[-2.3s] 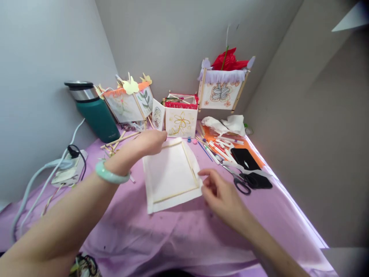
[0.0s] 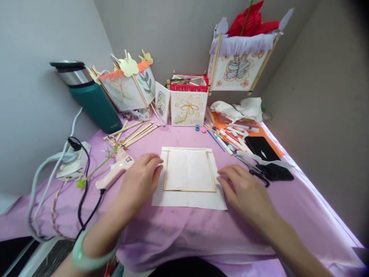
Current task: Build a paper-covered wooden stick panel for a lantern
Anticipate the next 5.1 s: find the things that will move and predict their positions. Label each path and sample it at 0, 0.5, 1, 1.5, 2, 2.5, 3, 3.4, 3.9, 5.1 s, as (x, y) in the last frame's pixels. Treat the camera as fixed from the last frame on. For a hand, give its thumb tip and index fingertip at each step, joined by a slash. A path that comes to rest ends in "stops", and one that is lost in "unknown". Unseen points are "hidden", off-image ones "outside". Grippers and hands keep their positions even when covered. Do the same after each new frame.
white paper panel with wooden stick frame: (189, 175) (186, 176) (186, 174) (186, 176) (183, 160) stops
black-handled scissors: (254, 171) (254, 171) (252, 169) (255, 196) (251, 199) (249, 199) (244, 205) (241, 208) (233, 203) (229, 200)
left hand: (160, 166)/(163, 164) (167, 152)/(165, 151) (174, 147)/(174, 146) (182, 147)/(181, 148) (191, 134)/(189, 137) (190, 199)/(196, 191) (200, 192)/(204, 191) (201, 192)/(204, 192) (198, 193)/(206, 195) (198, 193)/(204, 197)
right hand: (221, 178)/(218, 176) (255, 179)/(251, 179) (263, 176)/(261, 174) (266, 205)/(261, 200) (266, 209)/(260, 206) (260, 208)/(255, 203) (254, 214)/(242, 208) (248, 224)/(239, 216) (240, 217)/(230, 209) (231, 206)/(228, 206)

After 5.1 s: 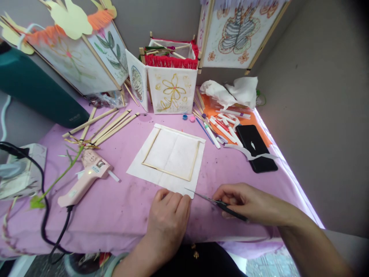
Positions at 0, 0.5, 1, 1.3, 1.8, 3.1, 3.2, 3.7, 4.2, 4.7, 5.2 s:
black-handled scissors: (217, 203) (210, 201) (210, 201) (206, 199) (203, 197) (199, 195) (197, 194) (194, 193) (190, 190) (190, 190) (186, 188)
left hand: (184, 199)/(192, 201) (185, 200)/(191, 202) (185, 200)/(190, 203) (186, 199)/(191, 202) (185, 201)/(191, 203) (184, 202)/(190, 207) (183, 202)/(190, 207) (184, 202)/(189, 211) (184, 203)/(187, 214) stops
right hand: (219, 212)/(216, 208) (214, 211)/(209, 207) (213, 207)/(209, 206) (208, 207)/(206, 204) (206, 205)/(202, 202) (201, 201)/(197, 200) (198, 201)/(195, 199) (194, 197)/(193, 198) (191, 197)/(190, 196) (192, 194)/(189, 194) (188, 192)/(186, 193)

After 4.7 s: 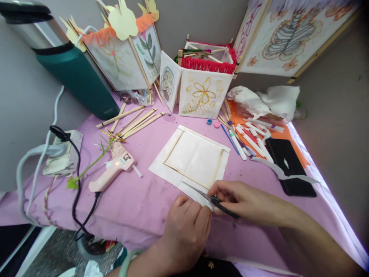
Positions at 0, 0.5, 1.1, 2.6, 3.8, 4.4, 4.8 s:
black-handled scissors: (212, 199) (208, 197) (205, 195) (204, 196) (203, 194) (199, 191) (200, 191)
left hand: (206, 213)/(207, 226) (207, 213)/(207, 226) (207, 213)/(210, 220) (204, 216)/(209, 220) (171, 189)/(177, 182) (170, 185)/(176, 184) (170, 185)/(175, 184)
right hand: (215, 204)/(210, 204) (211, 202)/(207, 201) (210, 200)/(204, 200) (205, 204)/(202, 202) (203, 201)/(203, 200) (199, 199)/(199, 198) (199, 197)/(200, 197)

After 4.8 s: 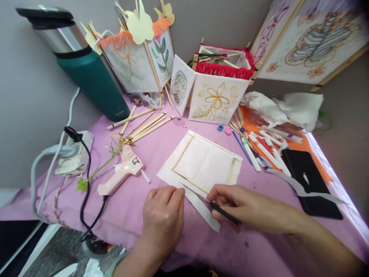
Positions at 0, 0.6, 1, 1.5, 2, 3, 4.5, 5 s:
black-handled scissors: (211, 204) (209, 202) (208, 201) (205, 200) (203, 198) (203, 198) (198, 196) (195, 193)
right hand: (211, 211)/(210, 210) (209, 208)/(210, 207) (209, 210)/(210, 208) (204, 208)/(205, 205) (201, 204)/(204, 203) (202, 205)/(203, 203) (196, 202)/(198, 201) (191, 200)/(193, 199)

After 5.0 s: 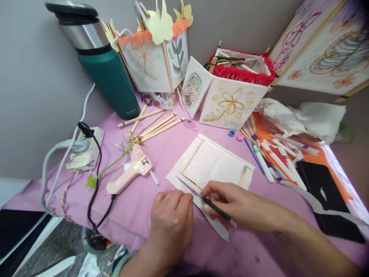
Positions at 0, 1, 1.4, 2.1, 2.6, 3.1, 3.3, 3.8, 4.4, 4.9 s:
black-handled scissors: (205, 200) (200, 197) (199, 195) (197, 194) (199, 200) (245, 245) (319, 212) (298, 209) (298, 214) (309, 225)
curled white paper strip: (319, 209) (319, 209) (319, 209) (319, 209) (319, 209) (319, 209) (319, 209) (319, 209) (305, 191) (327, 206)
flat white paper strip: (208, 215) (209, 217) (208, 215) (205, 214) (201, 225) outside (308, 240) (327, 249) stops
left hand: (187, 200)/(194, 198) (187, 201)/(195, 199) (187, 201)/(195, 201) (187, 201)/(194, 201) (188, 205)/(194, 208) (217, 254)/(227, 257) (188, 190)/(189, 182) (177, 166)/(173, 165) (188, 176)/(186, 176) (240, 256)/(255, 256)
right hand: (202, 207)/(203, 206) (197, 203)/(199, 201) (195, 200)/(199, 199) (194, 200)/(197, 200) (203, 208)/(198, 201) (255, 268)/(235, 238) (322, 232)/(313, 206) (309, 219)/(299, 217) (320, 212)/(312, 208) (356, 233)/(337, 225)

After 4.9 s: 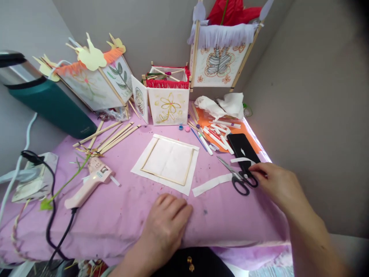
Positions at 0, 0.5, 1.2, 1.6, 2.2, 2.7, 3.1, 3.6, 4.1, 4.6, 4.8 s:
black-handled scissors: (239, 177) (236, 176) (232, 201) (225, 207) (218, 204) (214, 204) (214, 204) (214, 204) (213, 205) (209, 203) (209, 203)
curled white paper strip: (245, 160) (255, 150) stops
left hand: (184, 213)/(194, 208) (163, 177)/(164, 176) (181, 197)/(186, 195) (181, 200)/(186, 198) (183, 201)/(185, 199) (180, 199)/(186, 194) (182, 202)/(189, 199) (184, 200)/(188, 198) (180, 198)/(187, 194) stops
right hand: (257, 170)/(252, 170) (241, 180)/(238, 175) (237, 209)/(223, 198) (230, 219)/(222, 212) (221, 214)/(217, 210) (216, 214)/(211, 208) (217, 214)/(213, 209) (215, 214)/(211, 207) (215, 215)/(212, 208) (210, 213)/(209, 207) (209, 213)/(208, 206)

